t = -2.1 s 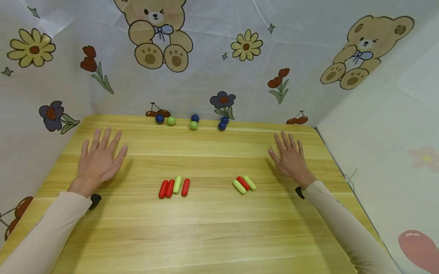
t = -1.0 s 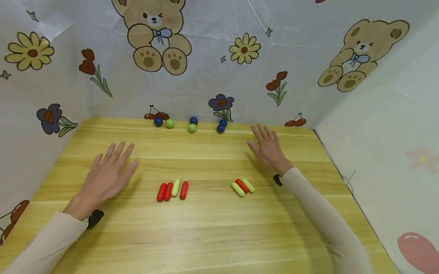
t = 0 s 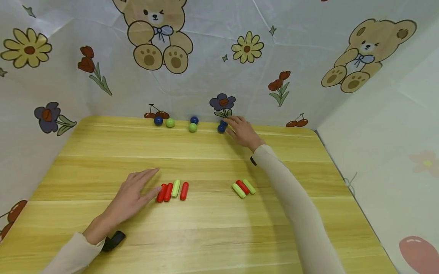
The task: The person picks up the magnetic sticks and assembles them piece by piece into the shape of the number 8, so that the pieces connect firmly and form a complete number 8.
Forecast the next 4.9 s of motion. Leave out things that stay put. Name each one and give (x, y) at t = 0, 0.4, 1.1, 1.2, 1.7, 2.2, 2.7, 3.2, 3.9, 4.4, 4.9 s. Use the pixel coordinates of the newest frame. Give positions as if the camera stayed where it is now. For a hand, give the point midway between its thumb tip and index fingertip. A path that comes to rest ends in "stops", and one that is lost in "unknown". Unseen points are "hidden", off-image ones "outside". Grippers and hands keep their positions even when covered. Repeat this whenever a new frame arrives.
red magnetic stick: (162, 193) (162, 193) (162, 190) (162, 190) (159, 190) (163, 170) (183, 163) (197, 159) (207, 161) (209, 162) (211, 162)
blue magnetic ball: (222, 129) (222, 129) (221, 130) (221, 131) (224, 137) (226, 142) (227, 148) (223, 156) (222, 162) stops
left hand: (162, 179) (164, 190) (166, 191) (166, 191) (161, 189) (166, 170) (187, 163) (201, 160) (211, 162) (212, 163) (202, 155)
right hand: (227, 125) (225, 127) (223, 131) (223, 132) (225, 137) (226, 143) (227, 149) (221, 157) (221, 163) stops

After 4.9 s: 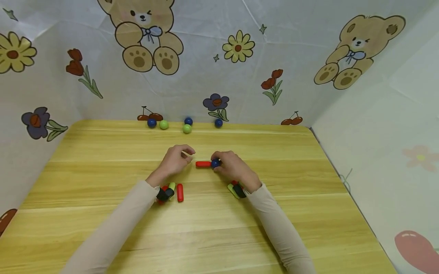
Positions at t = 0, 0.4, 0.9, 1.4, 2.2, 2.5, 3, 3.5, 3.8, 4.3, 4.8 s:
green magnetic ball: (187, 129) (187, 129) (187, 129) (188, 128) (189, 132) (188, 137) (189, 155) (190, 164) stops
left hand: (196, 156) (188, 139) (186, 127) (190, 126) (190, 129) (191, 134) (192, 155) (192, 165) (193, 165) stops

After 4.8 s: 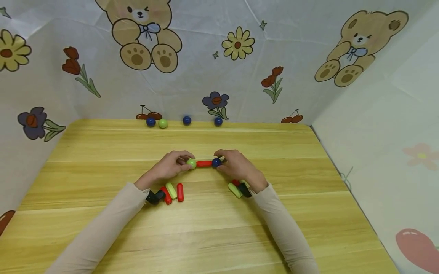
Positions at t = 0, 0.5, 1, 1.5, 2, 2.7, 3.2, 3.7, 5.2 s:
light green magnetic stick: (246, 184) (246, 184) (246, 184) (244, 182) (240, 177) (229, 172) (222, 173) (221, 173) (219, 174)
right hand: (218, 163) (236, 170) (247, 184) (246, 183) (241, 177) (229, 171) (224, 172) (223, 172) (226, 154)

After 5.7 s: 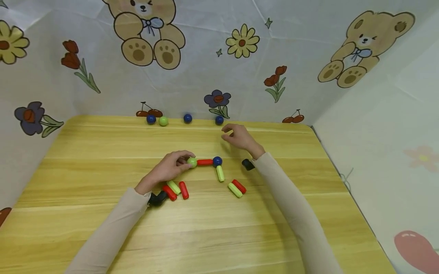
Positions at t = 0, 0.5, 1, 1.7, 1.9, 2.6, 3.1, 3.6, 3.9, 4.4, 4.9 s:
light green magnetic stick: (174, 187) (174, 187) (174, 187) (174, 187) (173, 185) (182, 174) (188, 174) (189, 173) (188, 173) (183, 170) (183, 170)
left hand: (196, 162) (196, 161) (195, 161) (179, 184) (177, 186) (186, 175) (191, 175) (193, 168) (194, 163) stops
right hand: (225, 133) (221, 129) (215, 132) (195, 160) (194, 162) (195, 161) (195, 161) (195, 161) (196, 155) (217, 122) (219, 126)

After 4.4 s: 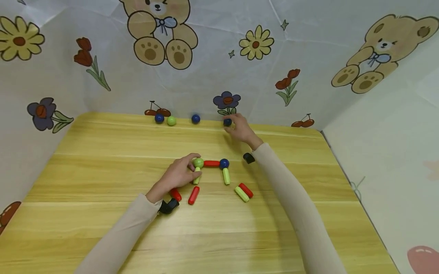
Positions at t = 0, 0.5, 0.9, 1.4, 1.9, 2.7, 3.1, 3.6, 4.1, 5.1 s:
blue magnetic ball: (228, 123) (228, 128) (227, 135) (212, 169) (202, 180) (199, 183) (196, 184) (194, 182) stops
light green magnetic stick: (241, 194) (241, 194) (241, 194) (241, 194) hidden hidden hidden hidden (241, 192) (226, 184)
left hand: (203, 165) (204, 166) (202, 163) (201, 162) (199, 159) (199, 159) (199, 159) (199, 161) (199, 166) (199, 183)
right hand: (226, 123) (228, 128) (225, 136) (210, 171) (201, 183) (198, 185) (198, 185) (211, 185) (239, 193) (224, 187)

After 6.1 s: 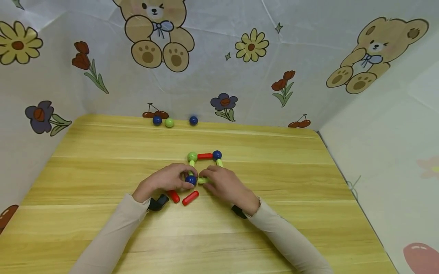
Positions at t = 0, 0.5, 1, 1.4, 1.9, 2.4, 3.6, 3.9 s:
blue magnetic ball: (193, 120) (193, 120) (193, 120) (193, 120) (192, 121) (200, 129) (217, 181) (218, 181)
right hand: (203, 182) (202, 180) (205, 154) (197, 125) (193, 121) (199, 132) (218, 175) (222, 172)

